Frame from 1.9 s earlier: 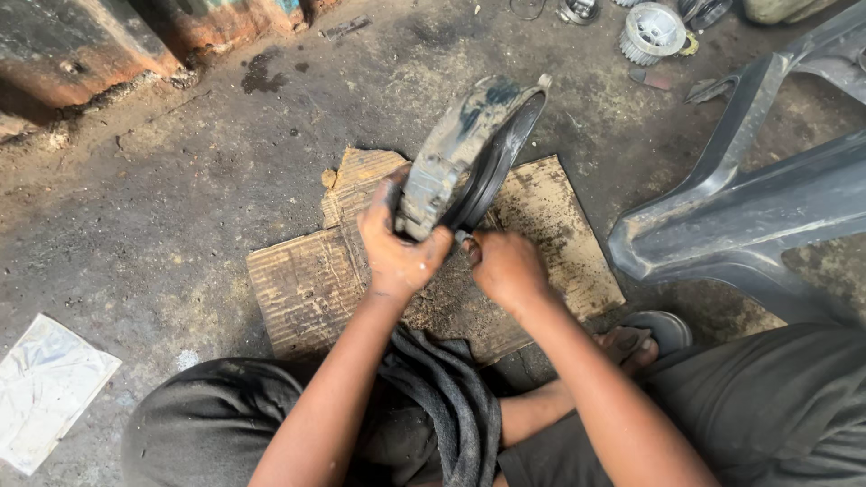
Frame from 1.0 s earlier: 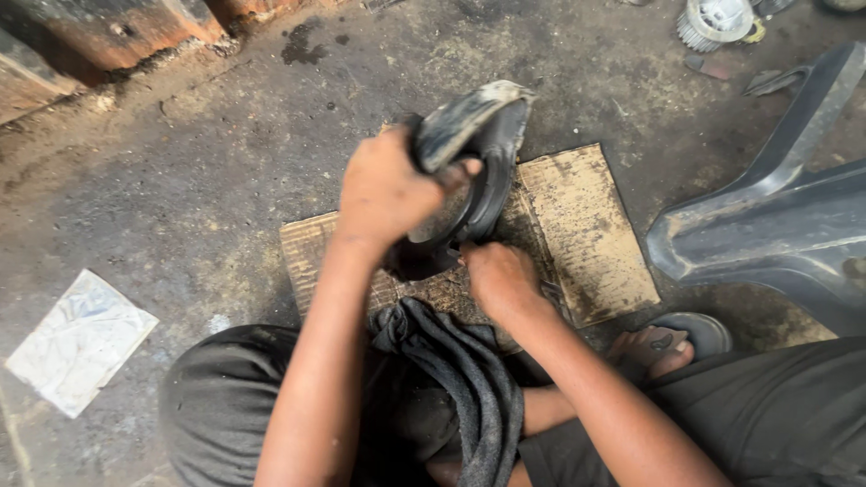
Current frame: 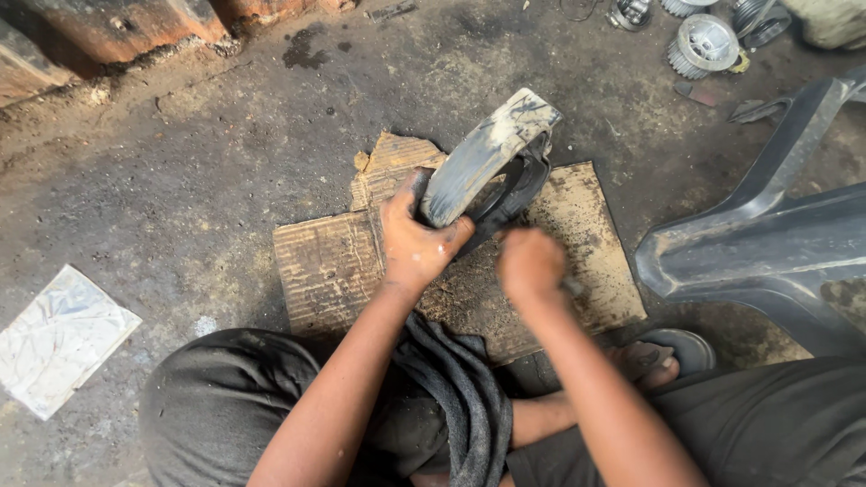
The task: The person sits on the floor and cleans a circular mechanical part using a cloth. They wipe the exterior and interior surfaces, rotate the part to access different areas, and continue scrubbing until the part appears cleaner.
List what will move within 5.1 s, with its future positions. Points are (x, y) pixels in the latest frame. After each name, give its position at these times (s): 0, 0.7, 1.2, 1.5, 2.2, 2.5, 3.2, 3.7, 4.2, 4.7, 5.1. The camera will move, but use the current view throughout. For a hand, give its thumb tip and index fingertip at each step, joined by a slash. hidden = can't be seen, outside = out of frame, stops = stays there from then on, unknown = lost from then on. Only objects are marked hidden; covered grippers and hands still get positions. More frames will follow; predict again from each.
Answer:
black circular fan housing: (490, 168) (475, 160) (492, 161) (491, 155) (485, 161) (489, 165) (484, 166) (485, 168) (478, 162) (451, 172) (464, 177)
flat metal scraper blade: (539, 254) (506, 213) hidden hidden hidden hidden hidden hidden hidden (499, 211) (576, 194)
left hand: (465, 221)/(434, 185) (456, 213)/(423, 182) (470, 219)/(422, 174) (467, 217)/(424, 174) (458, 208)/(415, 167) (460, 216)/(424, 172) (454, 226)/(431, 184) (460, 225)/(416, 180) (455, 220)/(399, 153) (442, 175)/(383, 100) (415, 199)/(399, 133)
right hand: (515, 243)/(518, 253) (515, 234)/(516, 245) (484, 262)/(488, 273) (487, 250)/(490, 258) (475, 260)/(479, 273) (487, 243)/(489, 254) (471, 256)/(474, 251) (486, 230)/(493, 247) (489, 254)/(481, 248) (498, 225)/(492, 227) (568, 201)/(587, 220)

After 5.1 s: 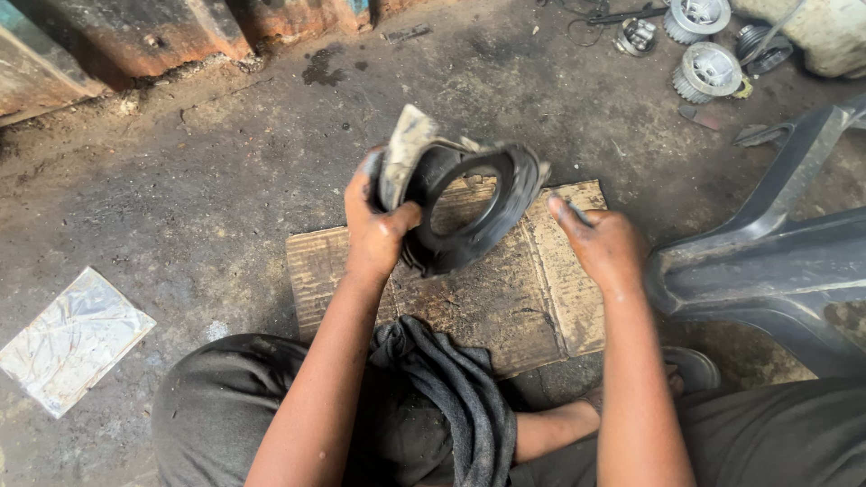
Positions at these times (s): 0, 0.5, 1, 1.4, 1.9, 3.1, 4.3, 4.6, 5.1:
black circular fan housing: (464, 193) (465, 199) (469, 207) (467, 201) (469, 207) (467, 210) (507, 202) (508, 220) (478, 198)
flat metal scraper blade: (575, 211) (478, 250) (466, 255) (457, 259) (463, 260) hidden (616, 182) (588, 181) (523, 260)
left hand: (417, 214)/(402, 152) (429, 230)/(412, 162) (435, 244)/(421, 220) (431, 241)/(430, 207) (432, 246)/(429, 204) (431, 252)/(419, 211) (405, 217)/(364, 141) (474, 258)/(449, 230) (463, 223)/(442, 201)
right hand: (567, 217)/(587, 237) (510, 270)/(499, 259) (481, 272)/(481, 276) (472, 276)/(475, 284) (461, 256)/(461, 259) (475, 260)/(477, 271) (576, 214)/(582, 182) (559, 214)/(596, 146) (530, 284)/(519, 258)

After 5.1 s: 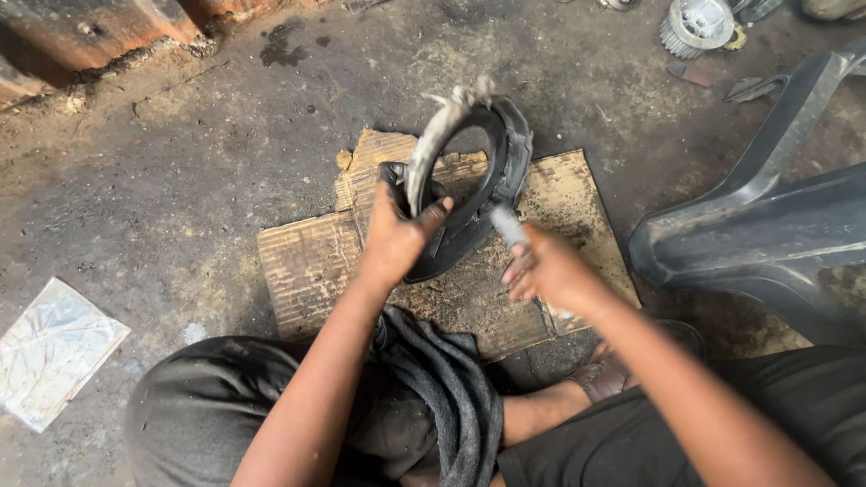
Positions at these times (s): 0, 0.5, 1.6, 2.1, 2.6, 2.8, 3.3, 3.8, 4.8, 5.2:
black circular fan housing: (464, 176) (500, 173) (500, 178) (496, 180) (503, 178) (494, 181) (493, 180) (497, 176) (400, 159) (415, 183)
flat metal scraper blade: (516, 237) hidden (547, 309) (548, 302) (548, 294) (537, 270) (508, 211) (517, 209) (574, 181) (586, 155)
left hand: (450, 202)/(428, 181) (499, 223)/(455, 186) (486, 229)/(465, 221) (481, 226)/(460, 218) (492, 228)/(472, 212) (483, 226)/(464, 196) (476, 223)/(459, 206) (486, 225)/(468, 208) (415, 207)/(387, 181) (423, 249)/(386, 196)
right hand: (524, 262)/(512, 235) (500, 262)/(509, 271) (470, 252)/(475, 268) (489, 254)/(488, 268) (453, 270)/(469, 285) (464, 258)/(472, 283) (518, 212)/(531, 236) (538, 225)/(539, 236) (573, 173)/(573, 204) (590, 154)/(591, 187)

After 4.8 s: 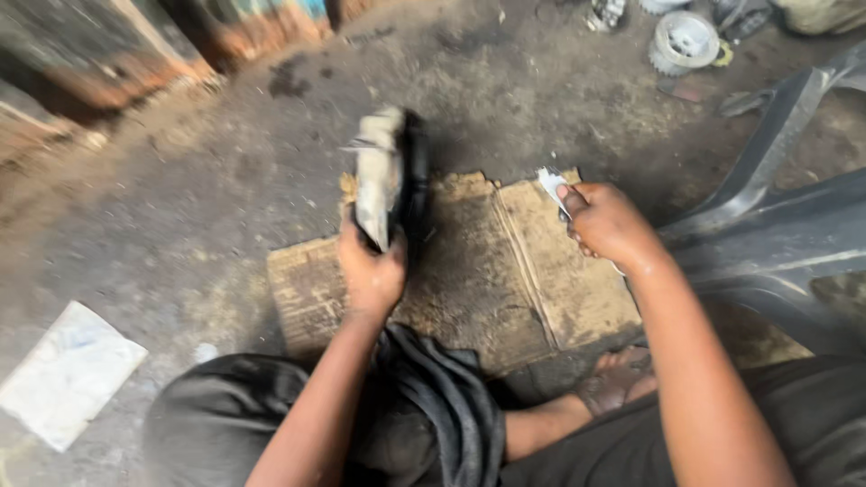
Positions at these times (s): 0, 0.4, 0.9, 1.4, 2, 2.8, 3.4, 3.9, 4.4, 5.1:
black circular fan housing: (386, 179) (403, 201) (437, 207) (199, 169) (305, 200) (376, 184) (390, 174) (416, 160) (368, 172) (432, 176)
flat metal scraper blade: (559, 196) (569, 172) (597, 175) (647, 103) (667, 111) (540, 208) (530, 202) (521, 197) (494, 206) (469, 218)
left hand: (401, 225)/(374, 200) (411, 266)/(374, 213) (447, 271)/(418, 230) (350, 282)/(311, 246) (333, 225)/(303, 211) (353, 255)/(353, 210) (342, 233)/(356, 195) (344, 226)/(344, 154) (305, 218)/(316, 183) (397, 230)/(393, 209)
right hand: (557, 188)/(559, 219) (573, 171)/(575, 203) (597, 156)/(586, 187) (649, 107)/(633, 152) (679, 90)/(658, 141) (498, 212)/(503, 209) (471, 220)/(499, 201) (501, 201)/(508, 177) (483, 220)/(499, 219) (491, 237)/(484, 215)

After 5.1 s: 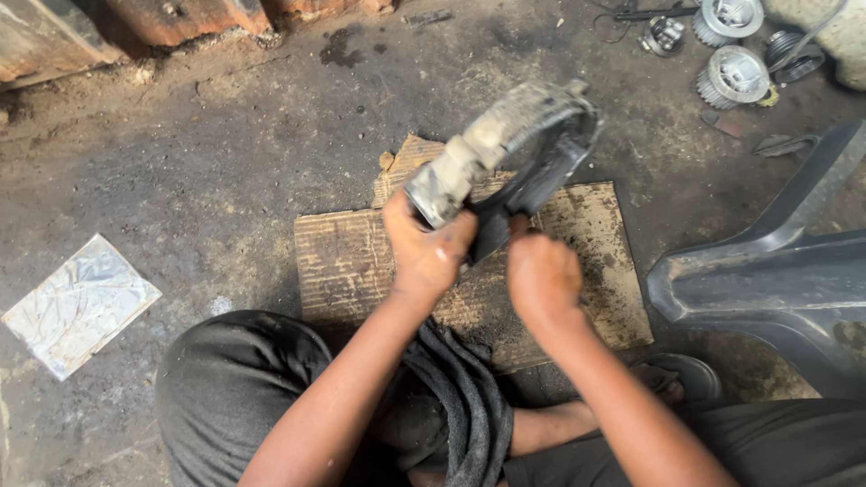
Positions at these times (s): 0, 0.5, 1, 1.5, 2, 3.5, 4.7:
black circular fan housing: (506, 165) (489, 153) (491, 159) (496, 162) (497, 169) (466, 144) (421, 95)
flat metal scraper blade: (518, 216) (518, 223) hidden hidden hidden (592, 171) (512, 199)
left hand: (462, 214)/(461, 192) (440, 203)/(428, 179) (441, 206)/(440, 173) (452, 214)/(454, 189) (456, 213)/(462, 187) (388, 187)/(408, 152) (337, 167)/(349, 109)
right hand: (539, 238)/(533, 215) (548, 246)/(533, 233) (500, 271)/(497, 271) (538, 249)/(535, 259) (531, 257)/(523, 265) (583, 171)/(574, 188) (538, 223)/(536, 201)

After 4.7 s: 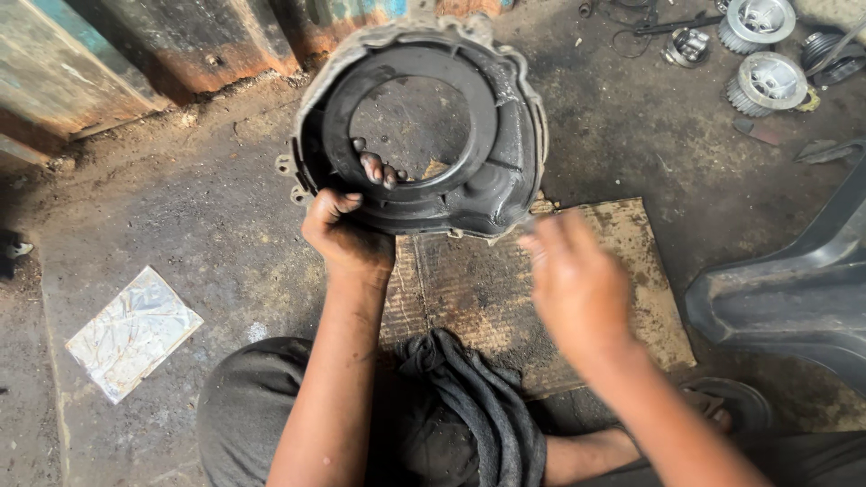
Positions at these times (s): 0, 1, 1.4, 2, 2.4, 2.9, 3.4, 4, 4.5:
black circular fan housing: (422, 129) (510, 151) (464, 135) (527, 147) (454, 141) (432, 232) stops
flat metal scraper blade: (522, 221) (507, 251) (537, 220) (529, 220) (546, 263) (586, 234) (638, 217) (516, 280) hidden
dark gray cloth: (484, 403) (484, 403) (484, 403) (484, 403) (484, 403) (484, 403) (498, 415) (451, 367) (435, 393)
left hand: (347, 200)/(358, 143) (438, 223)/(452, 200) (397, 213)/(404, 152) (454, 247)/(444, 195) (395, 196)/(397, 186) (397, 231)/(358, 246) (526, 393)/(519, 389) (434, 227)/(433, 248) (387, 224)/(401, 237)
right hand: (550, 244)/(547, 222) (509, 279)/(493, 261) (551, 236)/(549, 223) (555, 239)/(547, 239) (522, 233)/(513, 245) (566, 201)/(554, 213) (623, 179)/(610, 183) (500, 258)/(491, 250) (447, 336)/(439, 328)

